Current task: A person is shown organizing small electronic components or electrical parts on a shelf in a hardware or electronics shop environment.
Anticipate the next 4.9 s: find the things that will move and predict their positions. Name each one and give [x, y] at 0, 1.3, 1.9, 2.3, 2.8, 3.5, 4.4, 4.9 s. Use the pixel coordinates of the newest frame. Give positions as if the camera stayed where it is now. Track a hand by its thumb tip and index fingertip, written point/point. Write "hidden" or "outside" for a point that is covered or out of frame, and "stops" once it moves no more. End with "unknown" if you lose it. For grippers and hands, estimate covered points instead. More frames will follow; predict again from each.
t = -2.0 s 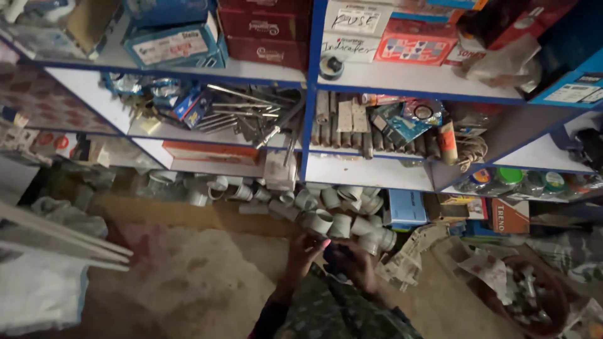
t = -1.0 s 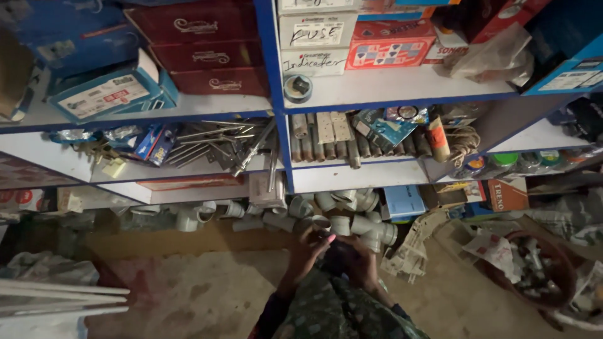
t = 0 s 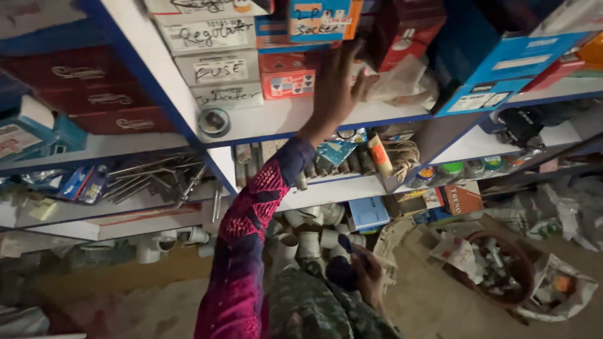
dark blue cloth: [342, 268] [340, 159] [327, 153] [332, 155] [331, 154] [330, 154] [327, 154] [325, 152]
left hand: [367, 70]/[359, 40] [299, 103]/[294, 76] [295, 102]/[293, 75] [296, 100]/[290, 72] [297, 104]/[293, 75] [295, 103]/[293, 79] stops
right hand: [354, 256]/[353, 246] [316, 95]/[305, 82] [313, 97]/[310, 84] [307, 105]/[302, 96] [309, 97]/[308, 83] [307, 100]/[301, 83] [308, 100]/[301, 90] [306, 97]/[301, 85]

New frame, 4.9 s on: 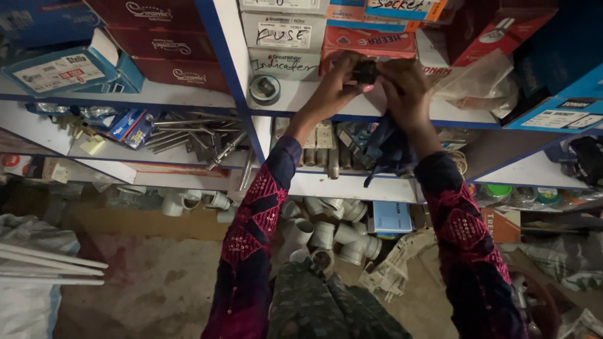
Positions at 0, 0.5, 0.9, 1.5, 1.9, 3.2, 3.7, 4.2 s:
left hand: [370, 87]/[368, 57] [370, 85]/[367, 60] [373, 85]/[380, 56] [366, 74]/[374, 55] [364, 69]/[372, 55] [372, 75]/[364, 69] [363, 71]/[375, 59] [368, 77]/[376, 62]
right hand: [383, 79]/[382, 64] [380, 79]/[381, 69] [389, 75]/[394, 63] [387, 78]/[387, 71] [380, 91]/[376, 86] [383, 87]/[382, 80] [389, 83]/[390, 71] [387, 89]/[385, 74]

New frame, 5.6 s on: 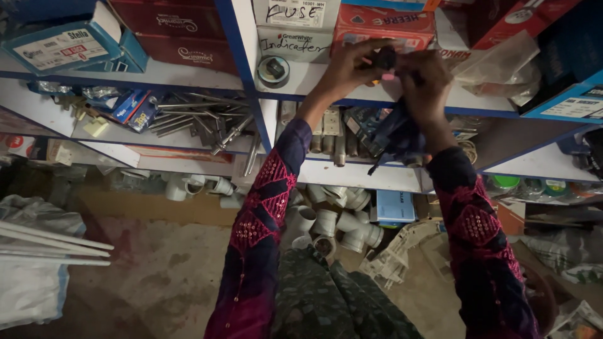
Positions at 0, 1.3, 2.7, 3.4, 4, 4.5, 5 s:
left hand: [387, 72]/[393, 39] [384, 63]/[391, 45] [392, 75]/[398, 39] [394, 78]/[404, 34] [394, 92]/[404, 38] stops
right hand: [403, 74]/[399, 67] [403, 75]/[402, 65] [403, 79]/[408, 54] [411, 73]/[415, 60] [411, 73]/[415, 56] [398, 82]/[397, 69] [410, 79]/[410, 63]

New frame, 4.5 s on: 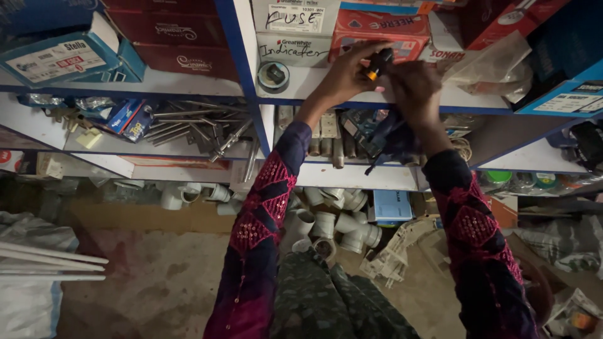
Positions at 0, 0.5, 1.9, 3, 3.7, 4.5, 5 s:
black plug adapter with orange tip: [379, 63] [381, 64] [382, 72] [395, 65] [387, 68] stops
dark blue cloth: [396, 134] [398, 134] [400, 138] [415, 135] [410, 134] stops
left hand: [385, 89]/[392, 41] [386, 91]/[391, 44] [381, 95]/[397, 55] [399, 86]/[411, 43] [395, 81]/[407, 46] [388, 85]/[406, 42] [387, 85]/[405, 42]
right hand: [388, 82]/[387, 70] [399, 78]/[399, 63] [408, 77]/[407, 65] [412, 75]/[415, 61] [406, 82]/[402, 69] [407, 82]/[401, 69] [397, 81]/[403, 66]

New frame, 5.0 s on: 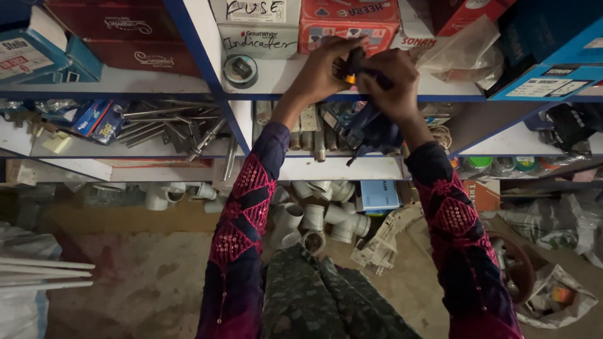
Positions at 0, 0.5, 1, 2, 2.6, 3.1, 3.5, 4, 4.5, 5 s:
left hand: [355, 80]/[368, 35] [361, 89]/[366, 41] [363, 90]/[367, 43] [360, 86]/[365, 46] [362, 91]/[370, 49] [351, 75]/[367, 43] [358, 75]/[371, 47] [364, 87]/[370, 39] [359, 81]/[364, 36] [365, 88]/[368, 49]
right hand: [363, 75]/[368, 59] [363, 80]/[365, 69] [372, 71]/[373, 62] [376, 74]/[375, 63] [379, 70]/[379, 61] [375, 75]/[379, 67] [370, 80]/[370, 70] [376, 70]/[380, 63] [376, 77]/[377, 64] [377, 82]/[379, 75]

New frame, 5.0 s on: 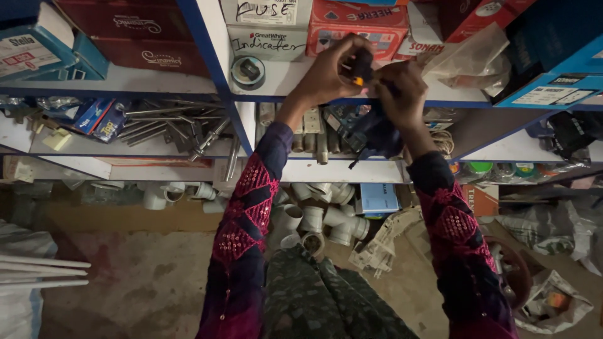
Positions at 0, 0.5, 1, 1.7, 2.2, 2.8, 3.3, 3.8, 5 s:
left hand: [369, 90]/[372, 51] [357, 91]/[374, 53] [363, 78]/[374, 47] [366, 76]/[362, 41] [363, 75]/[367, 47] [364, 72]/[371, 44] [367, 77]/[377, 44] [366, 86]/[374, 44] [362, 73]/[368, 38]

